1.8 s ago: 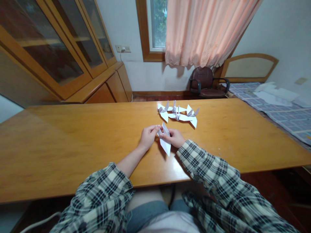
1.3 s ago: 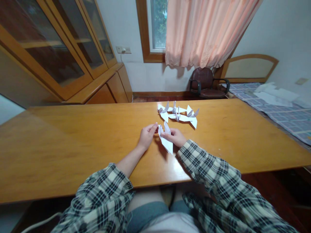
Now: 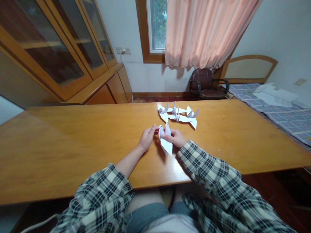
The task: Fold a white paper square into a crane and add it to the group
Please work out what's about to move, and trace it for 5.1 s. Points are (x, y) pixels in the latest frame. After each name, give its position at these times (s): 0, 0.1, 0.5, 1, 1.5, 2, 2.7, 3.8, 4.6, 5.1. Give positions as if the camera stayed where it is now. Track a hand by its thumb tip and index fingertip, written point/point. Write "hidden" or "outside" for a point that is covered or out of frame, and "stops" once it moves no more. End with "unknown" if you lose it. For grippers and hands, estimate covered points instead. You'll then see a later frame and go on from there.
white paper crane: (166, 140) (166, 140) (165, 138) (166, 134) stops
left hand: (156, 124)/(163, 129) (159, 127)/(164, 130) (162, 130)/(163, 130) (159, 128)/(158, 128) (162, 130)/(164, 131) (164, 133)/(165, 135) (161, 128)/(160, 135) (158, 124)/(160, 131) stops
right hand: (161, 136)/(160, 136) (162, 135)/(160, 135) (165, 129)/(165, 133) (171, 124)/(171, 128) (173, 122)/(167, 123) (165, 130)/(163, 131) (166, 130)/(169, 135) (170, 127)/(172, 130) stops

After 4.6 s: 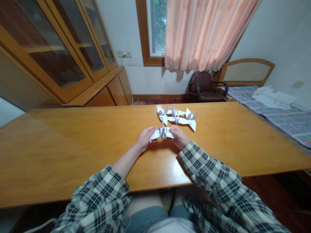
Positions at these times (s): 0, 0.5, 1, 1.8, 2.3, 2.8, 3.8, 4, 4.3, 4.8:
white paper crane: (163, 133) (163, 135) (164, 138) (162, 136) (161, 132) (162, 128) (201, 114) stops
white paper crane: (191, 119) (191, 119) (191, 119) (191, 119) (191, 119) (191, 119) (191, 119) (191, 119) (191, 118) (215, 105)
left hand: (157, 127)/(159, 133) (157, 128)/(158, 135) (159, 130)/(158, 138) (158, 130)/(159, 135) (153, 125)/(154, 131) (144, 120)/(142, 131) (140, 120)/(139, 131) stops
right hand: (169, 130)/(172, 132) (170, 131)/(173, 133) (171, 133)/(173, 135) (170, 134)/(168, 137) (168, 132)/(167, 133) (171, 127)/(170, 130) (208, 117)/(210, 115) (201, 122)/(202, 125) (188, 124)/(194, 129) (216, 112)/(215, 118)

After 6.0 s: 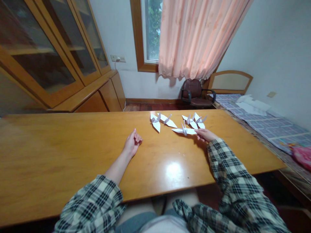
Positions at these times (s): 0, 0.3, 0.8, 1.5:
white paper crane: (185, 131) (194, 131) stops
right hand: (193, 130)/(196, 135) (200, 131)/(205, 137) (186, 124)/(187, 125) (167, 117)/(171, 119)

